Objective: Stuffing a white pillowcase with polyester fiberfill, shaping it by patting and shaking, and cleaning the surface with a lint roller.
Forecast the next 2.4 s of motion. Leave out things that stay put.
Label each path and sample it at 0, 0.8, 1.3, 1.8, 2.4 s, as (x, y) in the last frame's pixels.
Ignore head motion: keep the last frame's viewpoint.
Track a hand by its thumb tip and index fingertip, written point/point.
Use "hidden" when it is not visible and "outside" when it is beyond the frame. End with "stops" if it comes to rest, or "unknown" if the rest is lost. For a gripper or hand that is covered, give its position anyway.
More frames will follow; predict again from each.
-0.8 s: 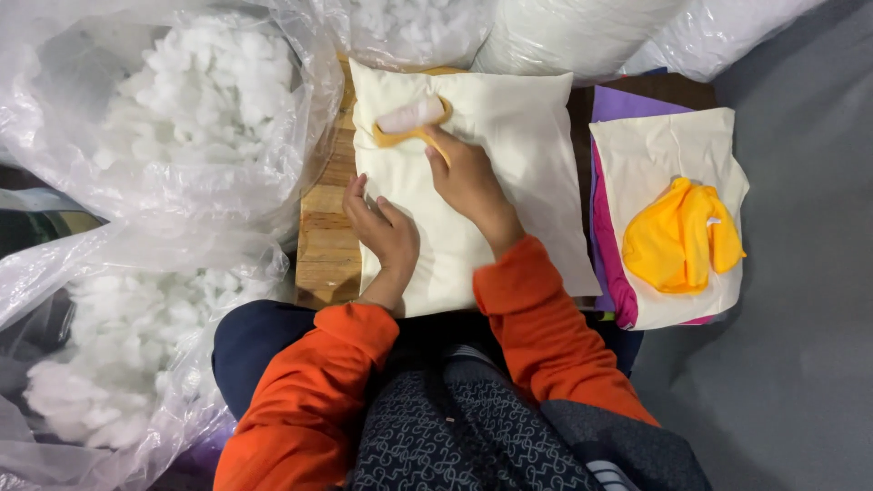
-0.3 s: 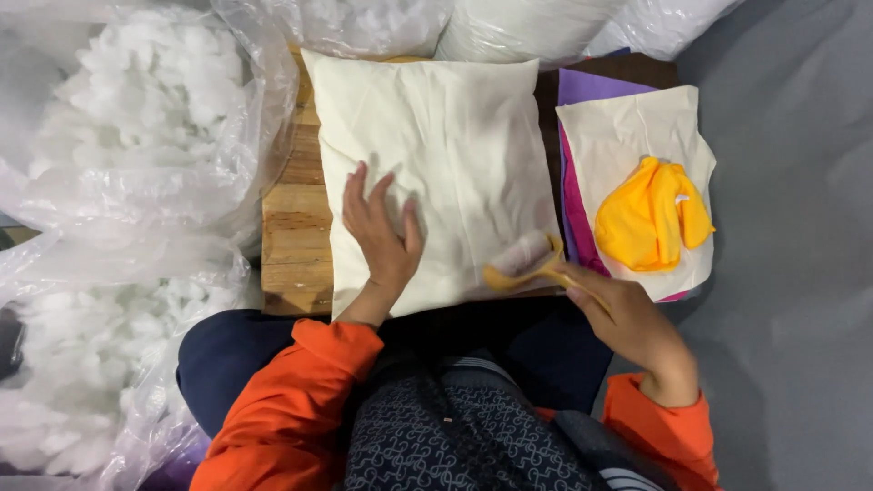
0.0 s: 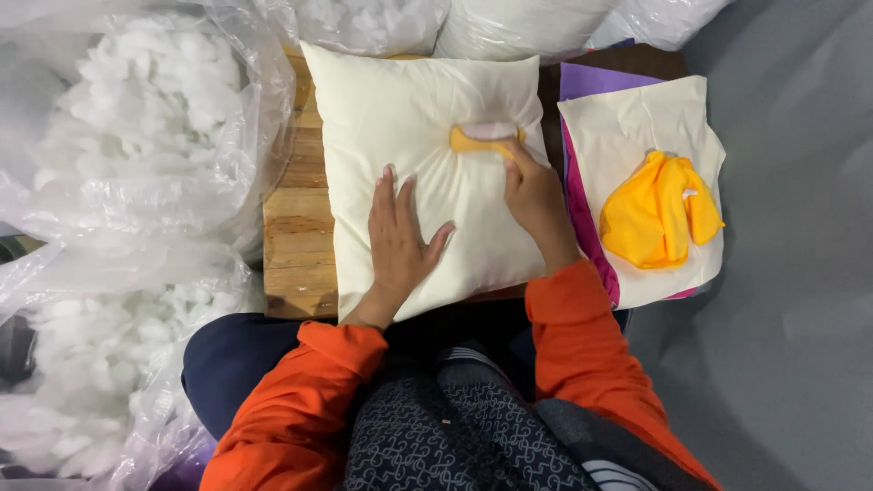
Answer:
yellow-handled lint roller: (488, 138) (552, 304) (552, 226) (518, 77) (556, 283)
left hand: (454, 222)/(409, 180) (454, 227)/(410, 179) (464, 232)/(415, 177) stops
right hand: (509, 165)/(501, 142) (588, 306)/(567, 288) (597, 247)/(576, 223) (545, 96)/(536, 83) (596, 292)/(575, 275)

